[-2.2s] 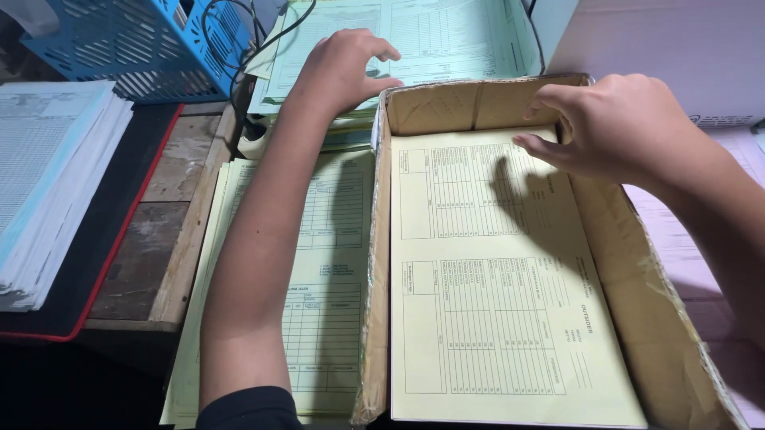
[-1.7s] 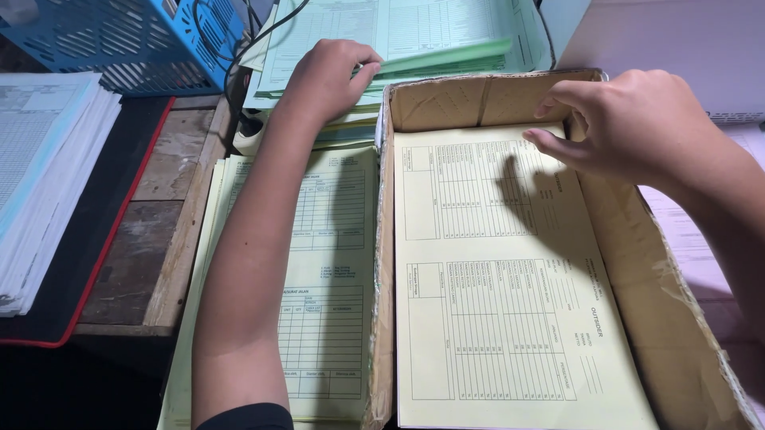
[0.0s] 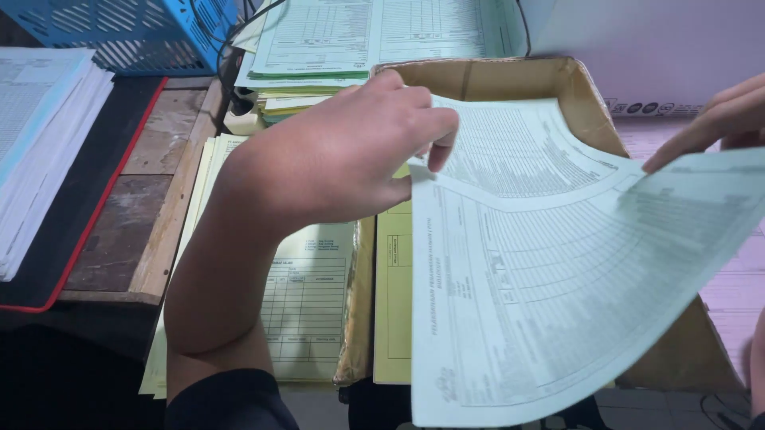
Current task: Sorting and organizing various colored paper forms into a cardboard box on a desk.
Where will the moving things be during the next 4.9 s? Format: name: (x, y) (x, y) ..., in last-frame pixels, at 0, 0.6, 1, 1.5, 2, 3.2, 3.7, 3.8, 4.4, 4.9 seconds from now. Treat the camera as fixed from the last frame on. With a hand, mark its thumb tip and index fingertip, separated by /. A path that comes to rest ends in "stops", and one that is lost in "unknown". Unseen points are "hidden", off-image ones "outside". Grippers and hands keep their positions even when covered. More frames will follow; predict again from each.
open cardboard box: (526, 221) (526, 221) (526, 221) (526, 221) (526, 221) (640, 186) (629, 187) (625, 187) (618, 188) (630, 192)
green printed form: (538, 227) (620, 224) (604, 232) (585, 214) (593, 201) (580, 192) (574, 190) (574, 192) (571, 192) (574, 197)
left hand: (399, 173)/(425, 172) (580, 238)/(572, 213) (546, 380)/(599, 297) (533, 377)/(571, 276) (555, 368)/(559, 255) (553, 340)/(505, 240) (542, 351)/(501, 241) (537, 346)/(502, 244) (537, 350)/(506, 243) (559, 391)/(481, 229)
right hand: (721, 173)/(651, 176) (761, 242)/(730, 233) (759, 295)/(714, 259) (708, 361)/(701, 271) (737, 358)/(719, 273) (732, 360)/(755, 214) (715, 365)/(754, 208) (708, 355)/(761, 215) (705, 373)/(684, 257) outside

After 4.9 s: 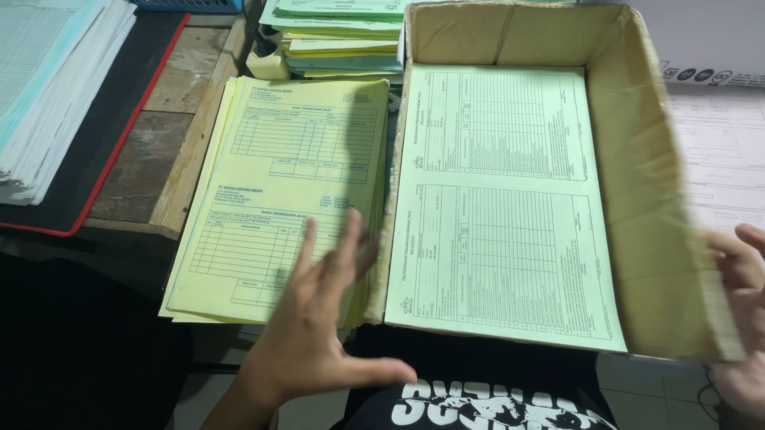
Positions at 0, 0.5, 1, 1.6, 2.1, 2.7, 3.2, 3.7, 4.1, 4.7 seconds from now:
left hand: (410, 383)/(350, 217) (393, 345)/(322, 231) (409, 361)/(360, 252) (419, 358)/(400, 252) (626, 426)/(730, 272) outside outside outside outside outside
right hand: (717, 301)/(736, 234) outside outside/(740, 224) (622, 378)/(738, 271) outside outside outside outside outside outside

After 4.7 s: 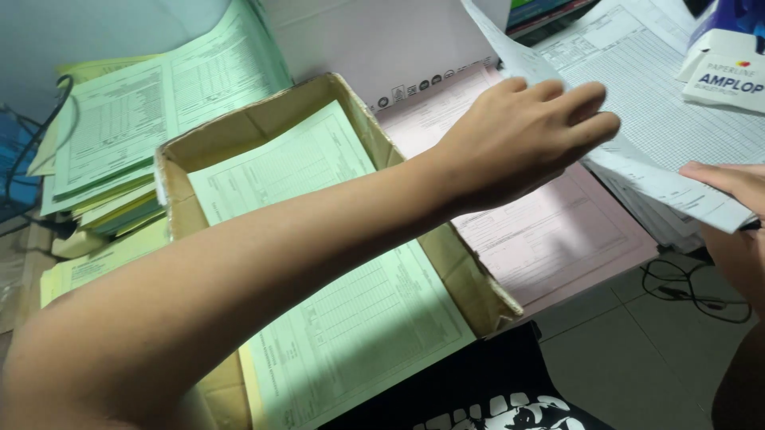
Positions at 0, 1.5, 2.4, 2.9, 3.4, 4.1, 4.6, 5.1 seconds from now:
white four-panel form: (604, 143) (301, 258) (303, 257) (303, 257) (303, 257) (303, 257) (303, 257) hidden
pink printed form: (520, 197) (520, 197) (520, 197) (520, 197) (485, 163) (439, 212) (282, 283) (289, 282)
left hand: (586, 133)/(602, 123) (223, 405)/(224, 410) (327, 416)/(284, 327) (466, 344)/(491, 243) (503, 224)/(524, 155) (383, 236)/(399, 230) (209, 388)/(209, 372) outside/(229, 416)
right hand: (696, 211)/(685, 163) (412, 321)/(354, 315) (489, 221)/(464, 162) (522, 319)/(487, 254) (564, 223)/(563, 212) (537, 270)/(517, 209) (398, 310)/(359, 303) (438, 376)/(371, 327)

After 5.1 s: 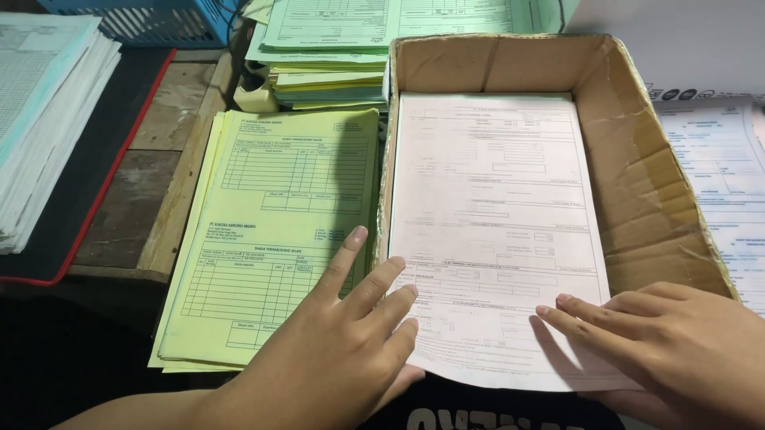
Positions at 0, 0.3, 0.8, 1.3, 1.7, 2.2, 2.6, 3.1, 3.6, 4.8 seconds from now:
pink printed form: (496, 227) (488, 244) (488, 244) (488, 244) (488, 244) (488, 244) (488, 244) (488, 244) hidden hidden
yellow receipt form: (285, 227) (285, 227) (271, 238) (250, 236) (369, 231) (468, 221) (479, 208) (504, 227) (497, 214) (497, 214)
green printed form: (394, 18) (394, 18) (394, 18) (394, 18) (394, 18) (394, 18) (394, 18) (394, 18) (394, 18) outside
left hand: (422, 382)/(402, 325) (383, 379)/(391, 280) (356, 336)/(322, 253) (257, 292)/(278, 267) (336, 393)/(334, 317) (399, 390)/(416, 341) (464, 315)/(500, 287) (475, 381)/(502, 323) (500, 387)/(487, 310) (374, 10)/(352, 9)
right hand: (588, 390)/(542, 310) (596, 409)/(531, 285) (431, 267)/(356, 197) (420, 262)/(367, 216) (430, 224)/(391, 173) (590, 214)/(543, 191) (701, 416)/(668, 264) (661, 356)/(624, 332) (605, 411)/(575, 299) (590, 273)/(571, 234)

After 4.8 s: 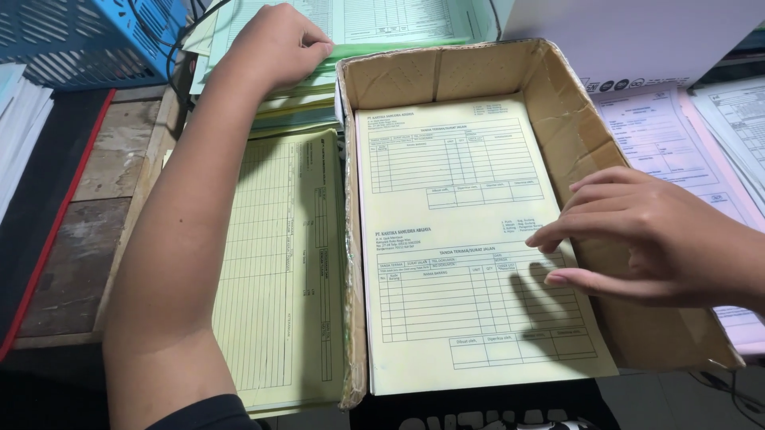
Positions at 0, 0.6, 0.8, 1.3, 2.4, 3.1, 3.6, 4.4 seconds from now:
green printed form: (347, 21) (362, 8) (364, 5) (352, 5) (497, 270) (468, 216) stops
left hand: (315, 49)/(292, 52) (319, 28)/(328, 25) (311, 12)/outside (358, 16)/(353, 30) (462, 395)/(472, 339) (435, 410)/(451, 302) (375, 308)/(369, 302) (704, 363)/(749, 269)
right hand: (556, 286)/(533, 250) (559, 288)/(535, 253) (557, 290)/(535, 255) (565, 284)/(546, 262) (607, 311)/(589, 302) (586, 405)/(555, 313) (722, 282)/(651, 243) outside

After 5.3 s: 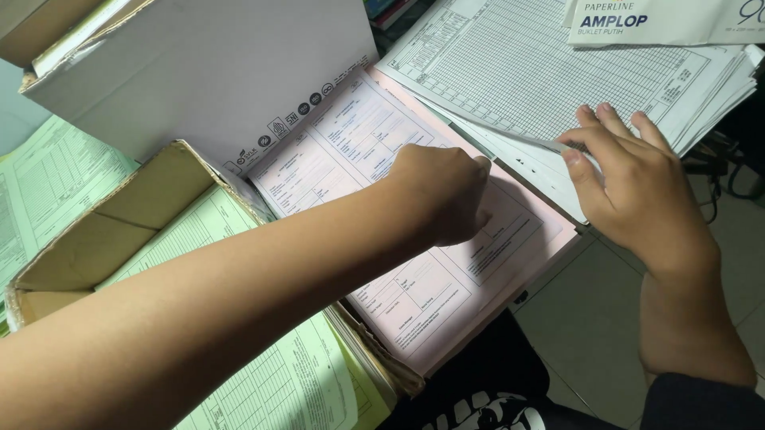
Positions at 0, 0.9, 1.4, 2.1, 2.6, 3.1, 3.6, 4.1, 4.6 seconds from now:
open cardboard box: (197, 311) (197, 311) (197, 311) (197, 311) (197, 311) (197, 311) (197, 311) (274, 282) (265, 294)
white grid form: (562, 66) (451, 125) (206, 345) (15, 421) outside outside outside (206, 352) (207, 357)
left hand: (486, 216)/(461, 187) (438, 152)/(478, 111) (177, 278)/(136, 290) outside outside outside outside outside (21, 393)/outside
right hand: (570, 159)/(565, 144) (527, 160)/(523, 166) (481, 259)/(466, 240) (257, 367)/(216, 367) (325, 386)/(269, 385) (316, 412)/(266, 426) outside (255, 174)/(263, 181) (247, 185)/(255, 192)

